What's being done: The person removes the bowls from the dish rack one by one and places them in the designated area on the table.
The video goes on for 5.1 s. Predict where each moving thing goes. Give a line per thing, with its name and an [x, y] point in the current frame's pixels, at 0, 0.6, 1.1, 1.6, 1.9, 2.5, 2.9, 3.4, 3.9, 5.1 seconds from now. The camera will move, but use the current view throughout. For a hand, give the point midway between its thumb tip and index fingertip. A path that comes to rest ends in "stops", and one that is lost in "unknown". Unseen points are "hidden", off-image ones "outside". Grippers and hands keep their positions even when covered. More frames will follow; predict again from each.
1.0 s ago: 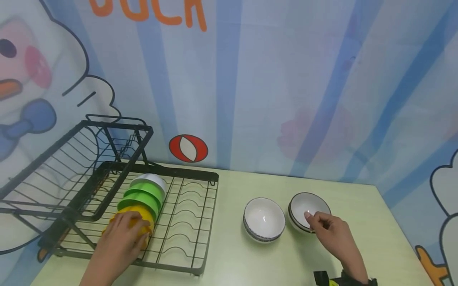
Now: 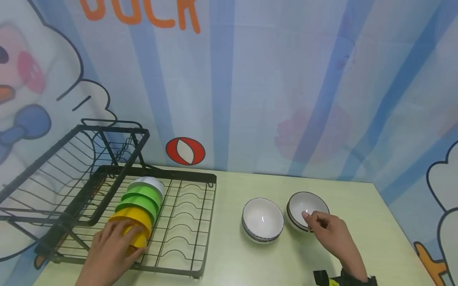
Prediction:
yellow plastic bowl: [126, 237] [126, 237] [127, 239] [130, 239] [132, 237] [140, 233] [148, 229] [159, 223] [167, 222] [193, 227]
left hand: [153, 236] [153, 239] [155, 241] [147, 236] [146, 234] [145, 226] [153, 221] [160, 211] [166, 207] [189, 206]
right hand: [300, 215] [301, 215] [302, 214] [303, 214] [302, 214] [302, 214] [303, 214] [304, 214] [303, 214] [289, 215]

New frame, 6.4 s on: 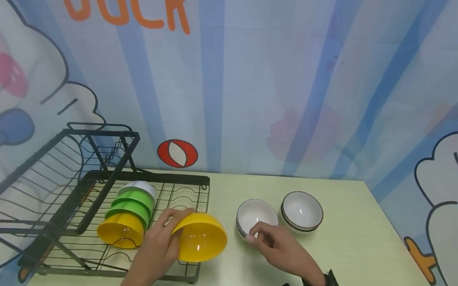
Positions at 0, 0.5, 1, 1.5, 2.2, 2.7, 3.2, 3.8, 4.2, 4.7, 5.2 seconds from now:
yellow plastic bowl: [200, 237] [204, 237] [209, 237] [216, 239] [222, 242] [228, 253] [231, 254] [231, 258] [231, 259] [230, 262] [231, 265]
left hand: [191, 214] [194, 214] [199, 215] [207, 215] [215, 218] [218, 221] [217, 220] [213, 220] [212, 220] [212, 222] [210, 223]
right hand: [246, 233] [236, 239] [234, 239] [234, 239] [238, 236] [242, 237] [246, 238] [245, 241] [244, 245] [244, 248] [244, 250]

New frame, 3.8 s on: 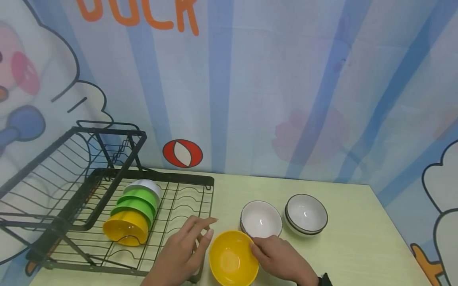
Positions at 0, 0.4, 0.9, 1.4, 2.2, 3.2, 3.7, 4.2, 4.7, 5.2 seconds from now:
yellow plastic bowl: [234, 258] [234, 260] [233, 263] [233, 266] stops
left hand: [217, 220] [216, 220] [216, 222] [214, 223] [211, 223] [187, 218] [179, 216] [166, 216] [157, 222] [150, 227]
right hand: [248, 242] [247, 246] [247, 249] [247, 252] [251, 249] [251, 250] [254, 249] stops

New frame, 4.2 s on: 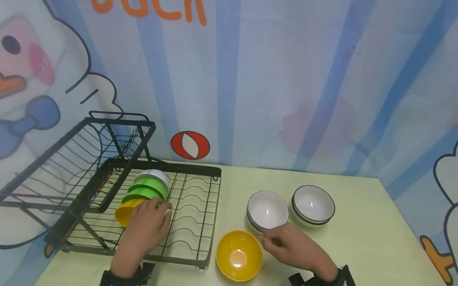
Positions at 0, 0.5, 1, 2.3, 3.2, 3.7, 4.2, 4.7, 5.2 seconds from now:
yellow plastic bowl: [135, 214] [135, 214] [140, 215] [145, 216] [169, 220] [179, 222] [189, 224] [196, 225] [205, 228]
left hand: [175, 205] [166, 211] [160, 216] [154, 213] [175, 213] [182, 215] [190, 217] [195, 219] [202, 223]
right hand: [261, 239] [262, 239] [264, 238] [266, 237] [256, 235] [249, 230] [248, 227] [247, 225] [244, 222]

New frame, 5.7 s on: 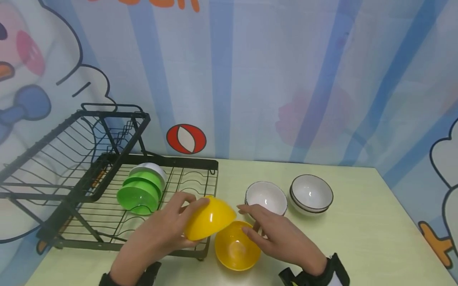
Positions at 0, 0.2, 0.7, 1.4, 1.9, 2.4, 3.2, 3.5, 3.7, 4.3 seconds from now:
yellow plastic bowl: [210, 218] [214, 220] [223, 224] [225, 226] [227, 227] [230, 226] [234, 225] [236, 225] [238, 225] [242, 227]
left hand: [206, 217] [209, 218] [216, 223] [218, 225] [220, 225] [221, 225] [226, 222] [226, 222] stops
right hand: [238, 213] [236, 212] [235, 213] [235, 211] [236, 211] [239, 210] [247, 207] [248, 205] [249, 205] [253, 204]

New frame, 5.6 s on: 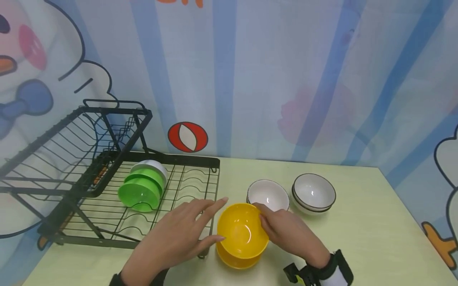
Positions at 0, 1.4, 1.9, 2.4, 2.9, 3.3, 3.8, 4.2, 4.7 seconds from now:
yellow plastic bowl: [243, 231] [240, 240] stops
left hand: [225, 213] [213, 203] [211, 205] [194, 198] [171, 190] [167, 188] [161, 191] stops
right hand: [251, 207] [249, 218] [251, 217] [259, 223] [265, 223] [268, 222] stops

